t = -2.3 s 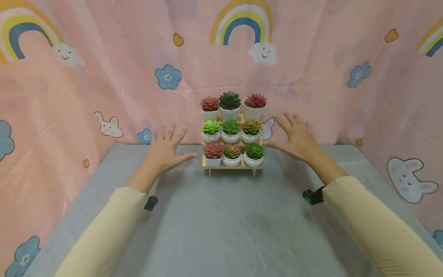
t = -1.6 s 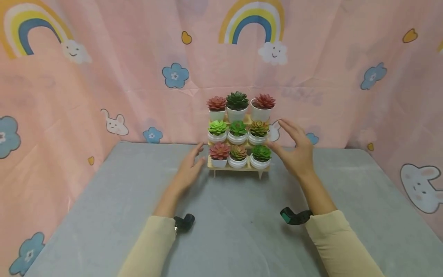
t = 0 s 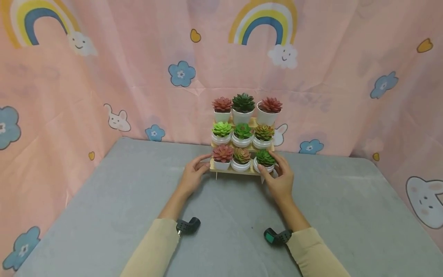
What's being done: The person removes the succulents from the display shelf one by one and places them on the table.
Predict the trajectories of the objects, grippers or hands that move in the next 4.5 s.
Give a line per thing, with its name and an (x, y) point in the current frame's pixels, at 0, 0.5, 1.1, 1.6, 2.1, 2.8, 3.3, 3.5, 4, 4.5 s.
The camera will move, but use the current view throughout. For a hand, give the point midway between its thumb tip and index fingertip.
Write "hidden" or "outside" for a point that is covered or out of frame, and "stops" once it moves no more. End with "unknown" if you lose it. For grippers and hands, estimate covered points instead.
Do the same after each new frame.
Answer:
dark green succulent in round white pot: (264, 161) (264, 161) (265, 162) (270, 163) (290, 155) (286, 160) (285, 163) stops
right hand: (270, 158) (270, 158) (271, 158) (275, 158) (295, 152) (291, 156) (289, 158) (289, 159) (295, 146) (275, 144)

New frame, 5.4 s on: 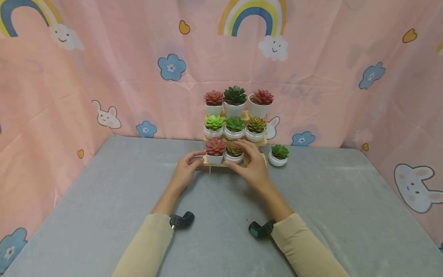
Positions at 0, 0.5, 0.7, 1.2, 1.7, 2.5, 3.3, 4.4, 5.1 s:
pink-green succulent in round white pot: (234, 153) (234, 153) (235, 153) (243, 145) (271, 133) (301, 137) (298, 156) stops
right hand: (236, 152) (235, 153) (236, 153) (245, 145) (274, 132) (302, 135) (300, 153) (303, 142) (267, 124)

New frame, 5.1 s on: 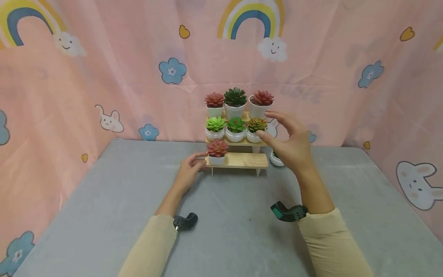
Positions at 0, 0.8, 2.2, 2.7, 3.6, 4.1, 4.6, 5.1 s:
pink succulent in square white pot: (217, 152) (216, 152) (218, 151) (251, 139) (312, 129) (330, 136) (325, 148) (320, 155)
right hand: (268, 124) (226, 140) (219, 150) (253, 140) (312, 127) (330, 130) (326, 142) (321, 151)

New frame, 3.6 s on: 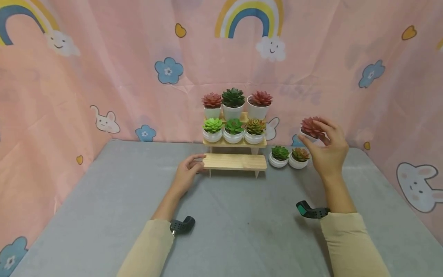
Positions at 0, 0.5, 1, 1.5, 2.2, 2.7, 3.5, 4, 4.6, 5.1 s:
pink succulent in square white pot: (311, 131) (330, 138) (325, 150) (320, 157) stops
yellow-brown succulent in round white pot: (255, 131) (255, 131) (255, 131) (255, 131) (255, 131) (255, 131) (255, 132) (256, 132) (280, 141) (292, 157)
right hand: (312, 128) (330, 132) (325, 143) (320, 152) (329, 129) (291, 121) (254, 130) (258, 128) (282, 138) (294, 153)

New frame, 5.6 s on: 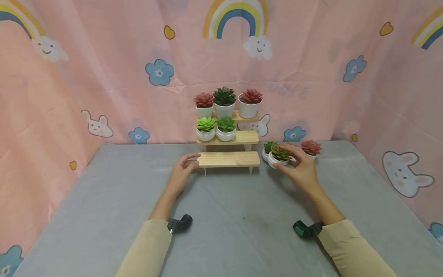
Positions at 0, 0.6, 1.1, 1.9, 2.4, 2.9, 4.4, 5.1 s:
yellow-brown succulent in round white pot: (280, 155) (274, 165) stops
green succulent in round white pot: (226, 129) (226, 129) (226, 129) (226, 129) (226, 129) (226, 129) (284, 129) (309, 149)
right hand: (281, 154) (278, 164) (278, 163) (267, 138) (243, 125) (229, 129) (287, 129) (312, 148)

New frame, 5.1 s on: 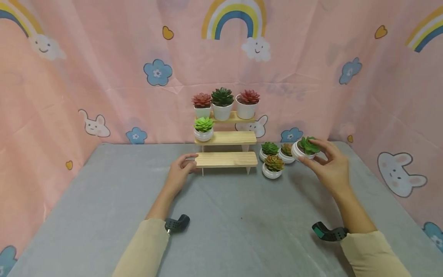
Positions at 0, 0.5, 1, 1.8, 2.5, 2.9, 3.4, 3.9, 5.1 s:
green succulent in round white pot: (305, 149) (296, 165) (296, 169) stops
lime green succulent in round white pot: (204, 129) (204, 129) (204, 129) (204, 129) (204, 129) (204, 129) (203, 129) (204, 129) (269, 129)
right hand: (309, 149) (300, 163) (299, 166) (280, 141) (233, 123) (213, 126) (205, 127) (207, 128) (273, 129)

